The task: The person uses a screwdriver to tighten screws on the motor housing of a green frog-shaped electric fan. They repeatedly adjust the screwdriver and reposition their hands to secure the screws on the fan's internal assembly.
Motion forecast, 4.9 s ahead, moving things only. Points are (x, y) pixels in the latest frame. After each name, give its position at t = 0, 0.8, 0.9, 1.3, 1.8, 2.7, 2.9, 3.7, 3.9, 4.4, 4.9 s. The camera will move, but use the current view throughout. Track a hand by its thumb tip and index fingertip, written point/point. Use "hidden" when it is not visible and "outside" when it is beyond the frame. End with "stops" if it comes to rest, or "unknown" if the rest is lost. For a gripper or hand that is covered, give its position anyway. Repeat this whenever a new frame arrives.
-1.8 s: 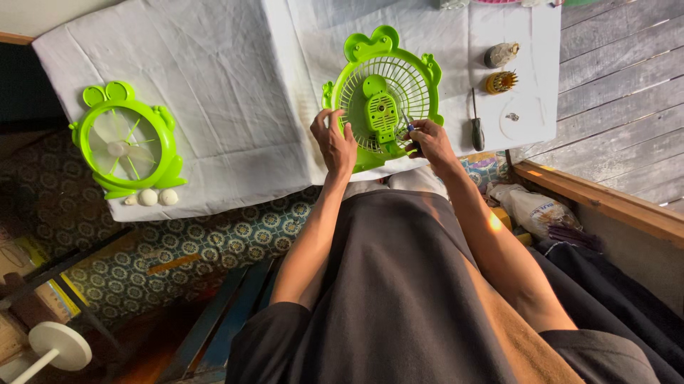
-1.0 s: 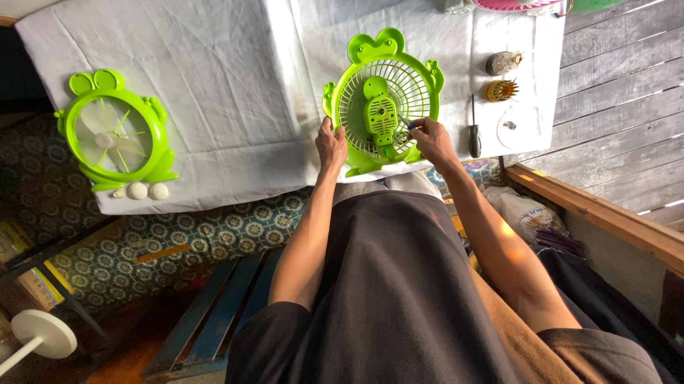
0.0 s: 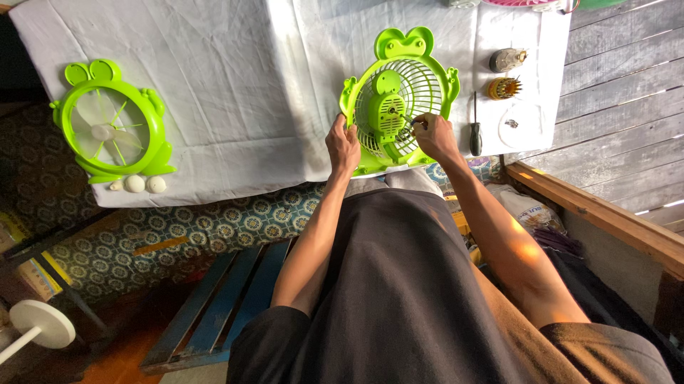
right hand: (419, 126)/(415, 125) (416, 123)/(414, 120) (414, 120)/(413, 118) (414, 120)/(417, 130) (408, 120)/(413, 129) stops

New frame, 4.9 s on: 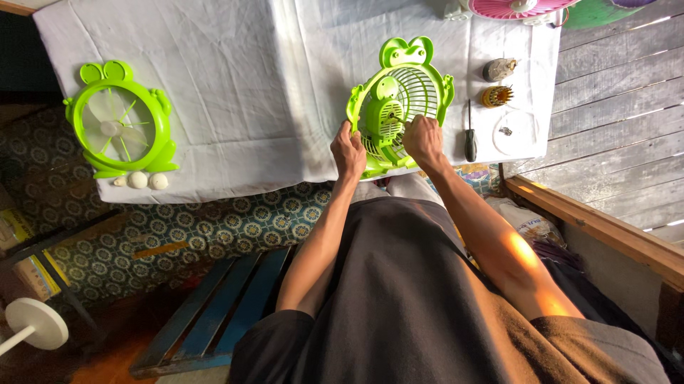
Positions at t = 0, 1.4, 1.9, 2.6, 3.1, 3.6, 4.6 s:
right hand: (407, 124)/(413, 135) (404, 124)/(411, 121) (404, 123)/(411, 134) (405, 121)/(412, 136) (405, 123)/(412, 122) (406, 120)/(413, 137) (408, 123)/(413, 135)

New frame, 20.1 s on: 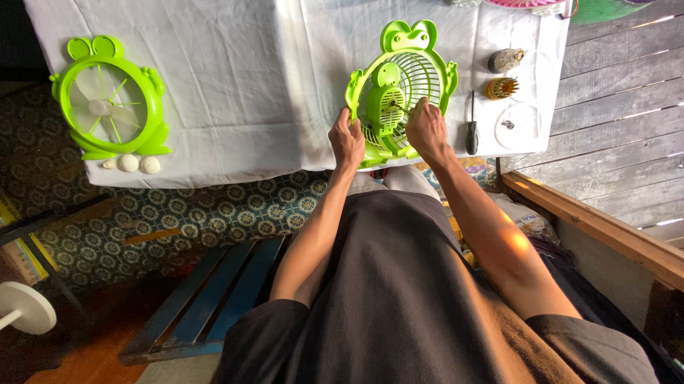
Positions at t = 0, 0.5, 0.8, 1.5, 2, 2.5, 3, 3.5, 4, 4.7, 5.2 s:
right hand: (415, 109)/(416, 114) (410, 112)/(415, 103) (414, 109)/(419, 110) (413, 109)/(417, 110) (409, 109)/(418, 105) (409, 113)/(420, 111) (409, 113)/(415, 129) (406, 114)/(415, 127) (407, 113)/(417, 115) (407, 114)/(416, 128) (409, 115)/(417, 111)

